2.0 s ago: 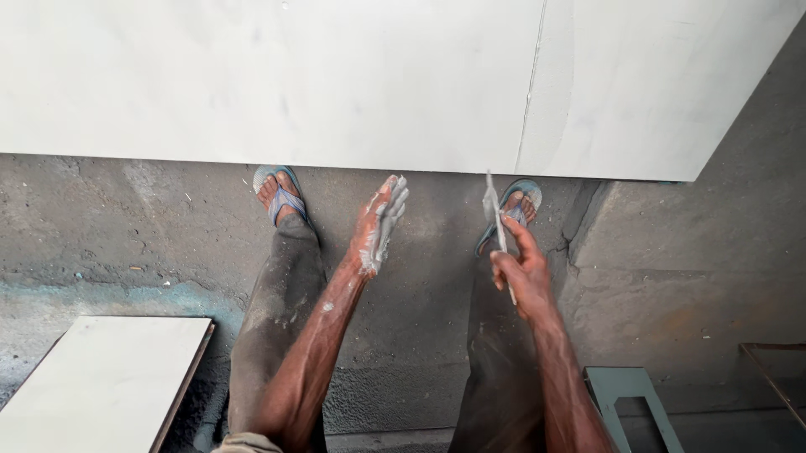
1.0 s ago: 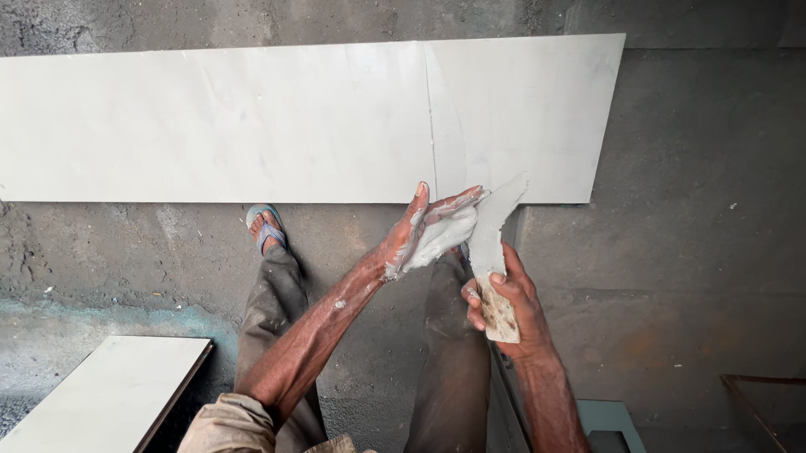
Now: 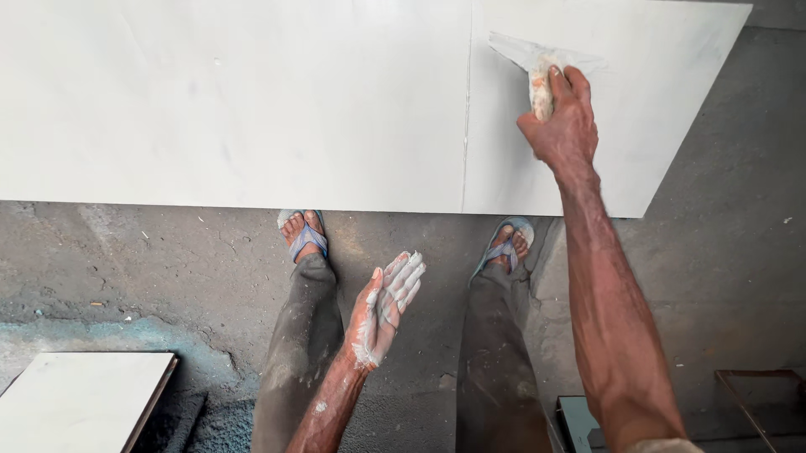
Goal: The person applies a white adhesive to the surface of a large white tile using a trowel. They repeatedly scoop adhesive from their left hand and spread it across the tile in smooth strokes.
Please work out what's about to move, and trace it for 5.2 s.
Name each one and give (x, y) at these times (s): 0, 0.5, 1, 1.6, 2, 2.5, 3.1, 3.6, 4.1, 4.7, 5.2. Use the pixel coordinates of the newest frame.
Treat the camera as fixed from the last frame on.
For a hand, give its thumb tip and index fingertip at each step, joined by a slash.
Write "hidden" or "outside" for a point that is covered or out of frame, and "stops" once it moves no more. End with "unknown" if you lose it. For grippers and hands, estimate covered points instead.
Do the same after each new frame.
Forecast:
wide T-shaped putty trowel: (542, 69) (518, 43) (518, 90) (489, 230) (421, 307) (468, 304) (547, 213) (566, 53) (558, 56) (561, 167) (497, 241)
right hand: (532, 124)/(557, 73) (511, 85)/(536, 42) (507, 129)/(531, 85) (473, 255)/(495, 227) (422, 355)/(430, 306) (475, 329)/(474, 291) (557, 255)/(536, 205) (556, 95)/(584, 53) (537, 89)/(573, 45) (538, 199)/(565, 165) (482, 264)/(507, 238)

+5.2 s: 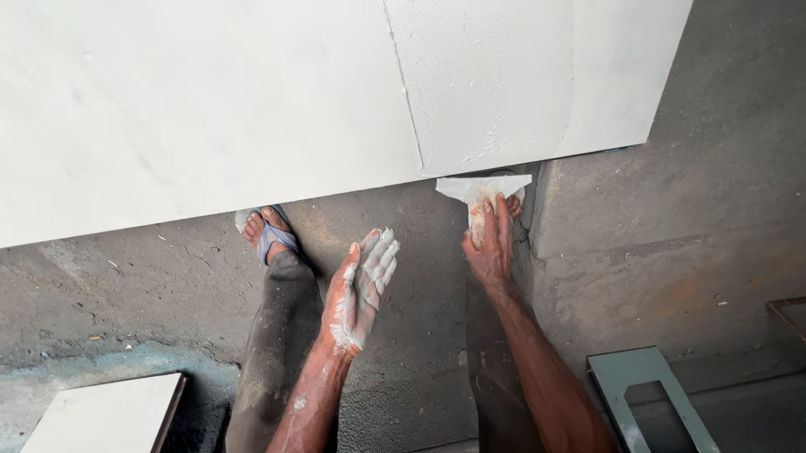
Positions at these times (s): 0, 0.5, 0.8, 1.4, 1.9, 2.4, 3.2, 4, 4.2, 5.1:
wide T-shaped putty trowel: (481, 201) (363, 312) (428, 226) (118, 12) outside outside outside (496, 277) (551, 314) (553, 390)
left hand: (350, 244)/(375, 231) (311, 247)/(354, 226) (252, 238)/(309, 209) (254, 224)/(295, 207) (267, 230)/(308, 215) (266, 231)/(306, 214) (253, 234)/(296, 214) (347, 228)/(389, 216) (391, 230)/(453, 211) (632, 322)/(619, 218)
right hand: (468, 230)/(492, 196) (366, 367)/(369, 311) (433, 276)/(436, 216) (197, 64)/outside outside (408, 21)/outside (420, 58)/(435, 0) (526, 325)/(488, 282) (568, 390)/(544, 294) (646, 396)/(532, 398)

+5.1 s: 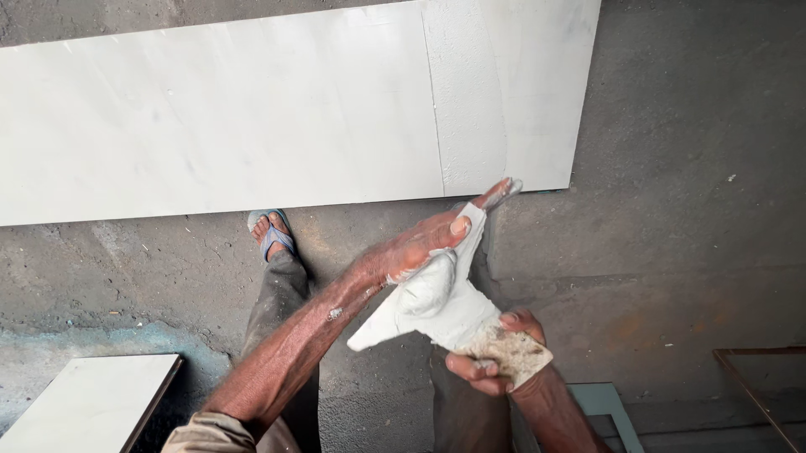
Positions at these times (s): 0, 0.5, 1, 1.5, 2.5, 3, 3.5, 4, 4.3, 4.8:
wide T-shaped putty trowel: (451, 312) (475, 302) (526, 53) (514, 45) (516, 173) (454, 232) (351, 292) (457, 70) (445, 36) (446, 41)
left hand: (452, 226)/(489, 197) (407, 162)/(479, 179) (344, 255)/(368, 253) (349, 252)/(371, 253) (352, 246)/(374, 246) (341, 242)/(367, 240) (277, 234)/(320, 220) (278, 222)/(315, 213) stops
right hand: (507, 313)/(439, 321) (524, 312)/(467, 321) (521, 99)/(538, 53) (513, 77)/(524, 29) (498, 200)/(521, 170) (448, 267)/(464, 231) (350, 326)/(354, 286) (449, 114)/(470, 73) (445, 80)/(458, 35) (446, 80)/(458, 34)

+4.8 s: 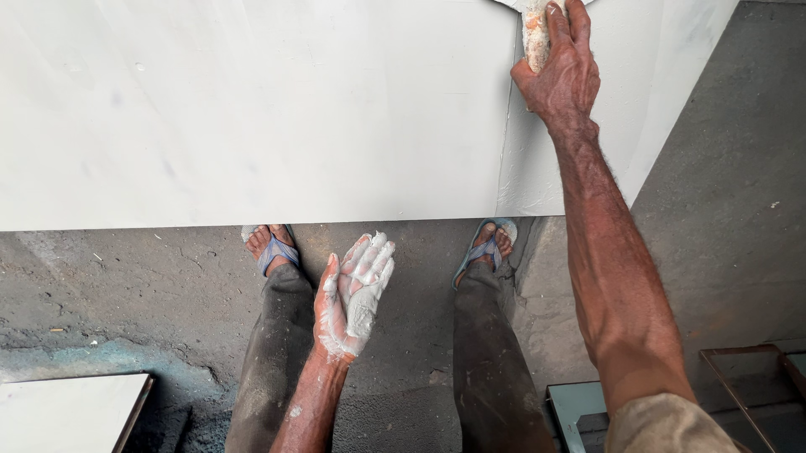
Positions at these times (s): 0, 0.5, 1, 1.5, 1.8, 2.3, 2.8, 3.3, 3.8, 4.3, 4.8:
wide T-shaped putty trowel: (536, 18) (530, 97) (545, 258) (651, 380) (589, 370) outside (682, 313) (460, 295) (514, 283) (507, 97) (501, 96)
left hand: (329, 258)/(366, 239) (327, 263)/(364, 242) (381, 268)/(397, 243) (532, 278)/(586, 264) (545, 312)/(599, 255) (678, 326)/(652, 317) (490, 249)/(528, 229) (335, 250)/(393, 209) (341, 250)/(404, 225) (365, 240)/(414, 225) (360, 235)/(411, 219)
right hand: (527, 68)/(556, 10) (522, 142)/(544, 98) (537, 303)/(555, 264) (632, 450)/(638, 373) (595, 415)/(600, 349) outside/(679, 449) (667, 367)/(663, 295) (470, 343)/(466, 288) (524, 316)/(499, 282) (523, 156)/(520, 104) (520, 153)/(515, 101)

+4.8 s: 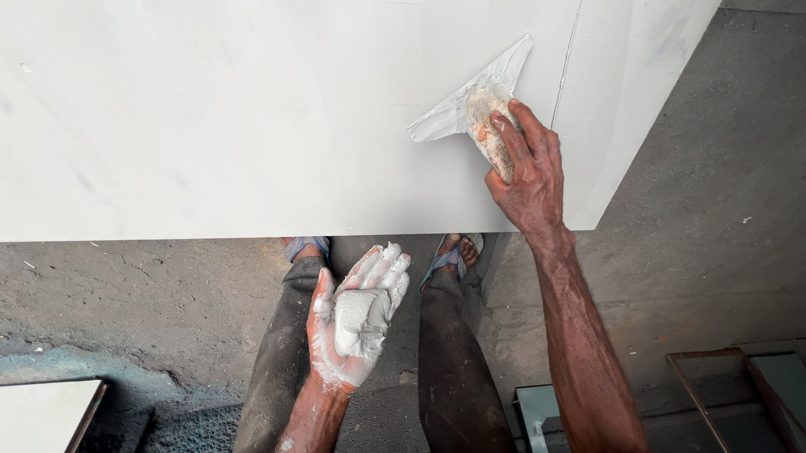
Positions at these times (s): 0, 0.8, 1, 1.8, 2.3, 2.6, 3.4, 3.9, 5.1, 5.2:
wide T-shaped putty trowel: (481, 111) (486, 122) (488, 119) (509, 183) (500, 315) (481, 326) (498, 348) (474, 345) (634, 28) (634, 28)
left hand: (320, 269)/(379, 248) (314, 270)/(373, 246) (313, 270)/(372, 246) (301, 273)/(357, 241) (287, 278)/(369, 242) (379, 290)/(419, 264) (366, 274)/(410, 248) (386, 281)/(423, 244) (379, 260)/(412, 244) (379, 260)/(412, 244)
right hand: (501, 172)/(496, 118) (499, 179)/(499, 130) (500, 177)/(499, 130) (500, 233)/(518, 190) (518, 345)/(484, 314) (499, 358)/(477, 309) (506, 410)/(492, 343) (478, 375)/(478, 316) (617, 85)/(660, 29) (611, 82)/(659, 28)

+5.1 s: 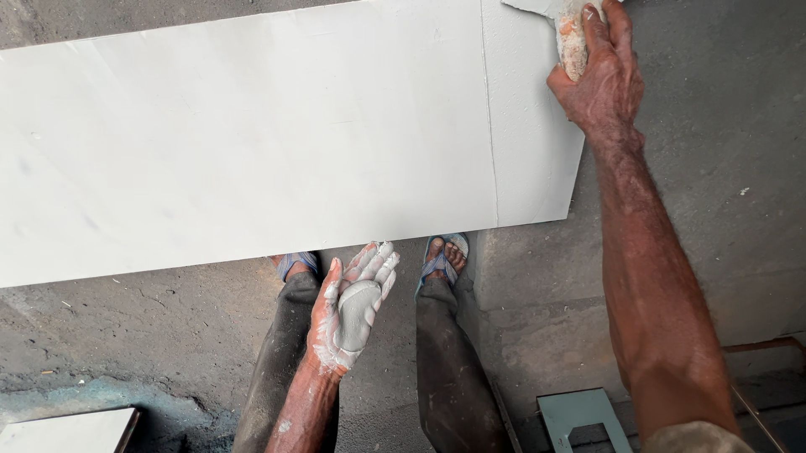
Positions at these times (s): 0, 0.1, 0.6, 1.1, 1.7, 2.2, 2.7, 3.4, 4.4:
wide T-shaped putty trowel: (569, 20) (568, 20) (572, 58) (550, 22) (547, 109) (549, 216) (490, 291) (454, 325) (342, 58)
left hand: (332, 261)/(372, 245) (332, 260)/(372, 245) (330, 261)/(371, 246) (329, 266)/(368, 250) (330, 266)/(370, 250) (354, 276)/(387, 260) (361, 275)/(400, 263) (294, 277)/(356, 243) (286, 257)/(331, 234)
right hand: (565, 76)/(593, 18) (558, 73)/(591, 17) (549, 117)/(582, 66) (542, 76)/(571, 17) (527, 156)/(558, 110) (530, 243)/(557, 218) (480, 334)/(501, 291) (448, 350)/(458, 305) (397, 113)/(364, 54)

